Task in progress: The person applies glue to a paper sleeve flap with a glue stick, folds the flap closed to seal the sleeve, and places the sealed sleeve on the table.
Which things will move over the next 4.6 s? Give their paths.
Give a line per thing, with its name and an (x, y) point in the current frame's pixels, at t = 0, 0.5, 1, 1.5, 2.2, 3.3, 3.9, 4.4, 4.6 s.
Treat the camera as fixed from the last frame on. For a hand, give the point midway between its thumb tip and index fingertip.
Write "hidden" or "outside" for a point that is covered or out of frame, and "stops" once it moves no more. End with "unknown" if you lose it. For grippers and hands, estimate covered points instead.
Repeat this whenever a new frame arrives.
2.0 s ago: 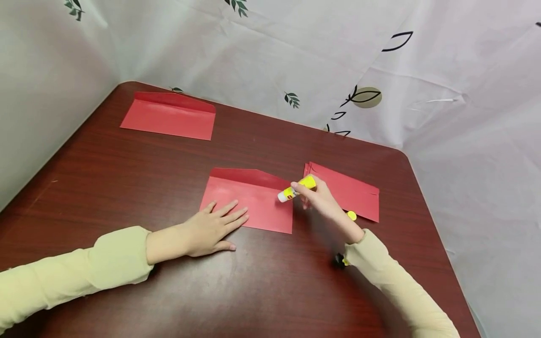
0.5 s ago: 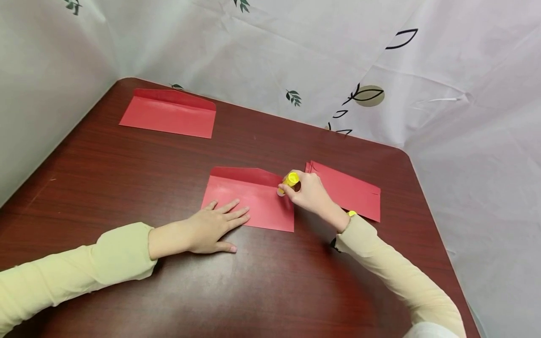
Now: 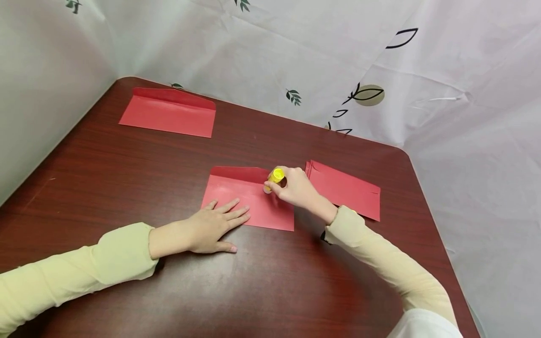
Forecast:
yellow glue stick: (275, 179) (253, 175) (232, 172) (217, 169) (220, 173) (264, 181) (278, 182) (291, 186) (294, 186)
right hand: (263, 184) (241, 181) (221, 178) (204, 176) (207, 180) (251, 186) (266, 188) (280, 191) (282, 191)

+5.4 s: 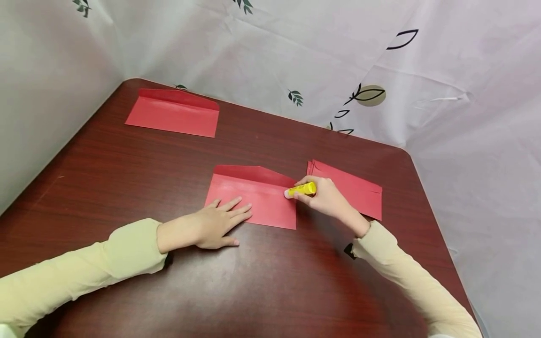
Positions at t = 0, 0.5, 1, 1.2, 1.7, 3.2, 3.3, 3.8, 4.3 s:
yellow glue stick: (301, 190) (308, 190) (307, 182) (306, 177) (296, 168) (264, 176) stops
left hand: (242, 230) (239, 221) (245, 183) (245, 183) (243, 190) unknown
right hand: (292, 193) (305, 191) (303, 182) (302, 178) (291, 170) (260, 177) stops

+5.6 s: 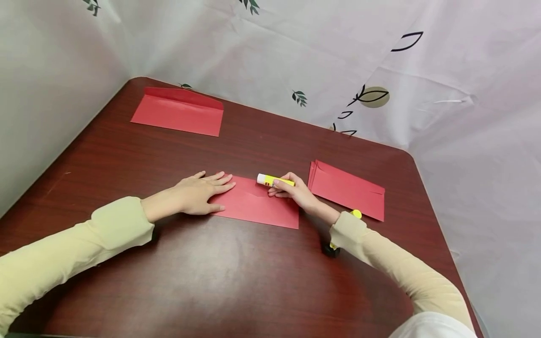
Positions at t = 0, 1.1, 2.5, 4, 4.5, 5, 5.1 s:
yellow glue stick: (276, 181) (296, 181) (288, 169) (320, 242) (322, 247) (316, 245) (316, 245)
red paper envelope: (255, 201) (254, 201) (257, 200) (346, 178) (350, 183) stops
left hand: (225, 198) (221, 197) (218, 190) (308, 154) (314, 161) (284, 149) (273, 144)
right hand: (272, 183) (292, 181) (285, 171) (321, 246) (322, 251) (316, 250) (315, 249)

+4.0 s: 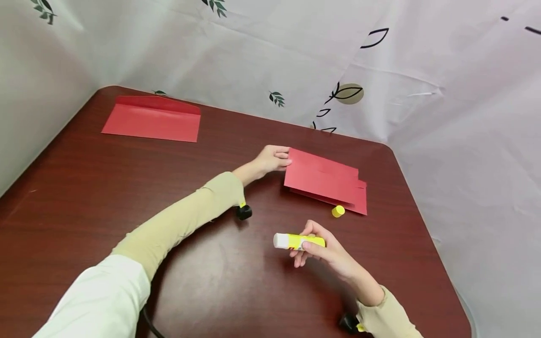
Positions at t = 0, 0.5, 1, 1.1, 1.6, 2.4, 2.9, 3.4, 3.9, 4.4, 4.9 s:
yellow glue stick: (299, 242) (301, 247) (294, 246) (295, 246) (290, 245) (290, 244) (289, 244) (290, 244) (288, 245) stops
red paper envelope: (154, 119) (154, 119) (154, 119) (154, 119) (154, 119) (155, 120) (155, 119) (160, 116) (181, 112) (208, 130) (232, 160)
left hand: (287, 154) (294, 161) (263, 151) (251, 146) (160, 112) (105, 119) (107, 117) (109, 113) (133, 101) (161, 123) (185, 154)
right hand: (300, 246) (301, 251) (295, 250) (294, 250) (290, 249) (290, 249) (289, 249) (291, 250) (288, 250) (287, 250) (284, 250)

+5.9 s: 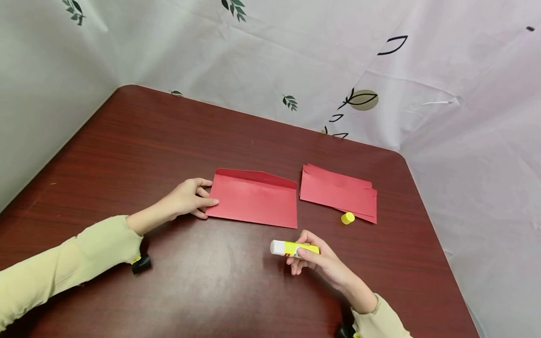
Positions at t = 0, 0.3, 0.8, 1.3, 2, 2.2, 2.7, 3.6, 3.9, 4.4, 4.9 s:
yellow glue stick: (295, 249) (299, 246) (306, 207) (300, 187) (298, 182) (296, 183) (293, 180) (270, 176) (259, 173) (244, 170) (224, 169)
left hand: (210, 194) (205, 192) (239, 213) (242, 228) (243, 229) (245, 230) stops
right hand: (295, 254) (298, 249) (304, 208) (293, 185) (291, 182) (290, 182) (288, 179) (263, 174) (253, 172) (236, 168) (216, 166)

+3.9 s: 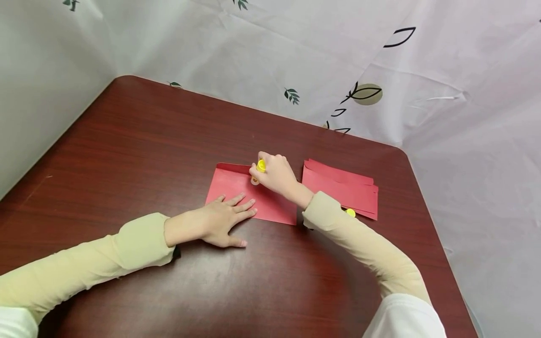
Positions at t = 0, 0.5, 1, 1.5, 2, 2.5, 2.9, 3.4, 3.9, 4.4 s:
yellow glue stick: (260, 169) (245, 166) (224, 164) (222, 164) (227, 166) (251, 170) (272, 175) (294, 180) (302, 178) (304, 159)
right hand: (254, 167) (236, 164) (216, 161) (213, 163) (218, 163) (244, 170) (266, 176) (287, 181) (297, 179) (299, 157)

